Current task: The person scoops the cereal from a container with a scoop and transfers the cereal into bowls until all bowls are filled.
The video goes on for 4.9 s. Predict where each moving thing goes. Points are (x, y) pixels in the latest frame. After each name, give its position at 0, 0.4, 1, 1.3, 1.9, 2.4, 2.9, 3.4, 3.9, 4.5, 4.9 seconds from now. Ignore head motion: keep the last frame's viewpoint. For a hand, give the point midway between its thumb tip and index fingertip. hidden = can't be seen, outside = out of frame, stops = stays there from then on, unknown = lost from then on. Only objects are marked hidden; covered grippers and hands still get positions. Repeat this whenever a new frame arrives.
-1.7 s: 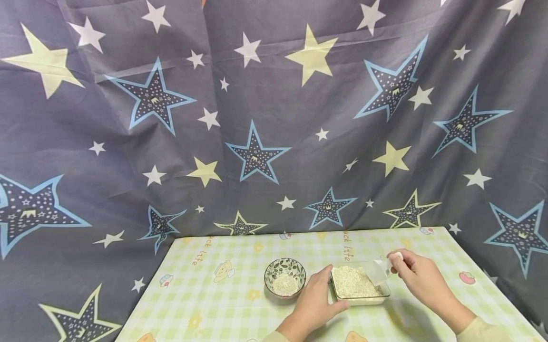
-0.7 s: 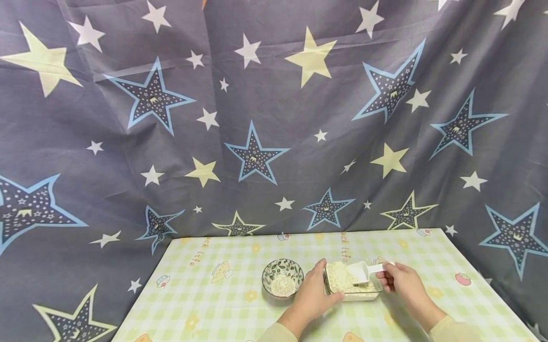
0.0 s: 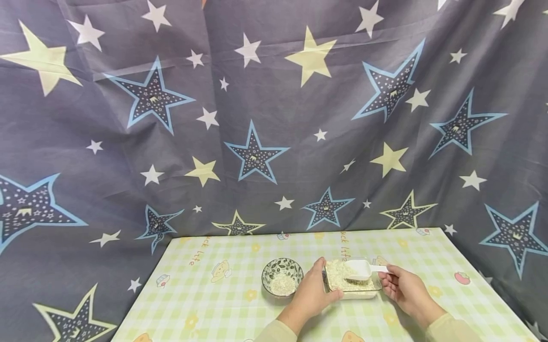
white plastic scoop: (361, 270) (368, 259) (366, 259) (364, 256) (354, 251) (336, 248) (319, 248) (309, 252) (307, 253) (303, 255) (302, 256)
right hand: (375, 266) (383, 262) (382, 261) (381, 258) (371, 250) (352, 245) (336, 243) (325, 244) (322, 245) (316, 245) (314, 246)

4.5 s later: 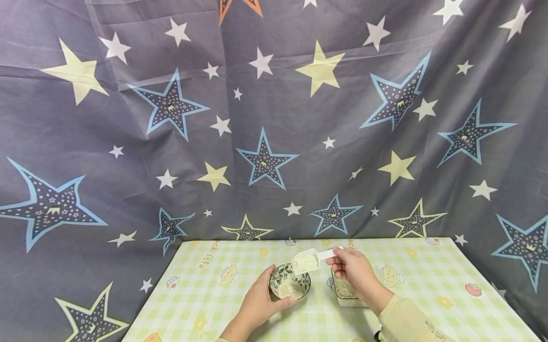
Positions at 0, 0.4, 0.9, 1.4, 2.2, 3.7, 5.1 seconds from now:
white plastic scoop: (311, 259) (310, 260) (309, 261) (308, 260) (307, 259) (298, 271) (303, 266)
right hand: (324, 250) (322, 251) (321, 250) (318, 248) (315, 247) (297, 277) (306, 269)

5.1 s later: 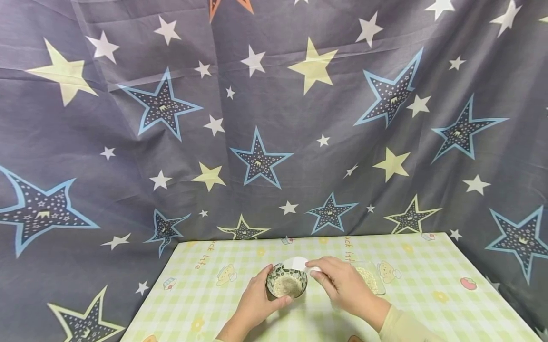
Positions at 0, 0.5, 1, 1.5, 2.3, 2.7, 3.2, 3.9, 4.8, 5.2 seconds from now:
white plastic scoop: (299, 265) (336, 245) (375, 253) (369, 259) (375, 272) (373, 278) (369, 280) (371, 273) (371, 258) (369, 252)
left hand: (275, 278) (285, 271) (310, 274) (332, 279) (328, 275) (329, 275) (329, 275) (329, 276) (330, 273) (293, 261)
right hand: (302, 267) (341, 247) (373, 246) (368, 255) (376, 260) (378, 264) (376, 273) (385, 266) (387, 262) (385, 254)

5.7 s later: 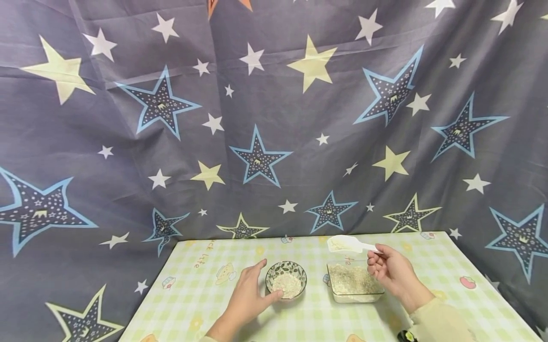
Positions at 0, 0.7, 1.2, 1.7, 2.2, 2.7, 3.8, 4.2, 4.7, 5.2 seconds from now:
white plastic scoop: (349, 245) (324, 248) (312, 253) (307, 254) stops
right hand: (366, 245) (340, 245) (329, 246) (322, 245) (316, 244) (316, 244) (315, 244) (315, 242) (314, 242) (304, 248)

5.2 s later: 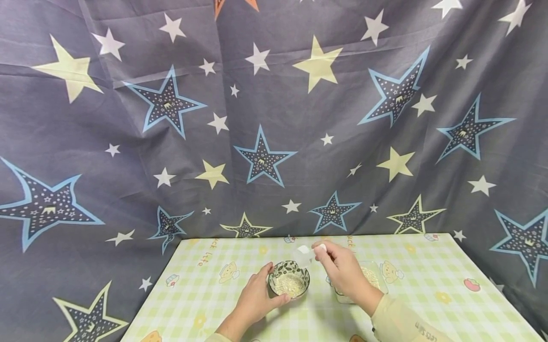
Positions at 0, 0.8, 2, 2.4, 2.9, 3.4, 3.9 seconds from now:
white plastic scoop: (307, 254) (298, 263) (351, 253) (368, 252) (376, 259) (377, 268) (371, 272)
left hand: (274, 278) (274, 278) (276, 276) (293, 272) (322, 275) (335, 280) (329, 275)
right hand: (307, 248) (297, 267) (360, 244) (380, 243) (387, 251) (387, 257) (378, 259)

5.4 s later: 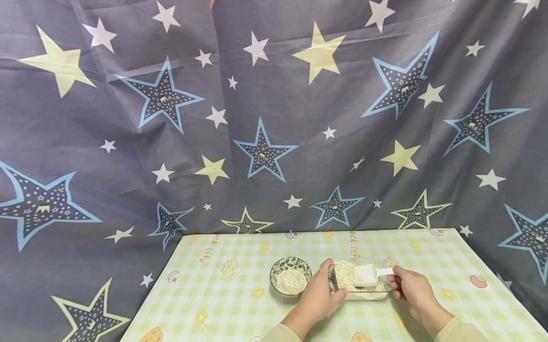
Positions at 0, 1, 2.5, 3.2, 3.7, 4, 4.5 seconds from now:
white plastic scoop: (371, 275) (376, 259) (330, 243) (315, 246) (312, 247) (311, 249) (309, 251)
left hand: (331, 272) (331, 272) (275, 272) stops
right hand: (380, 269) (394, 262) (348, 237) (330, 238) (325, 237) (323, 238) (321, 239)

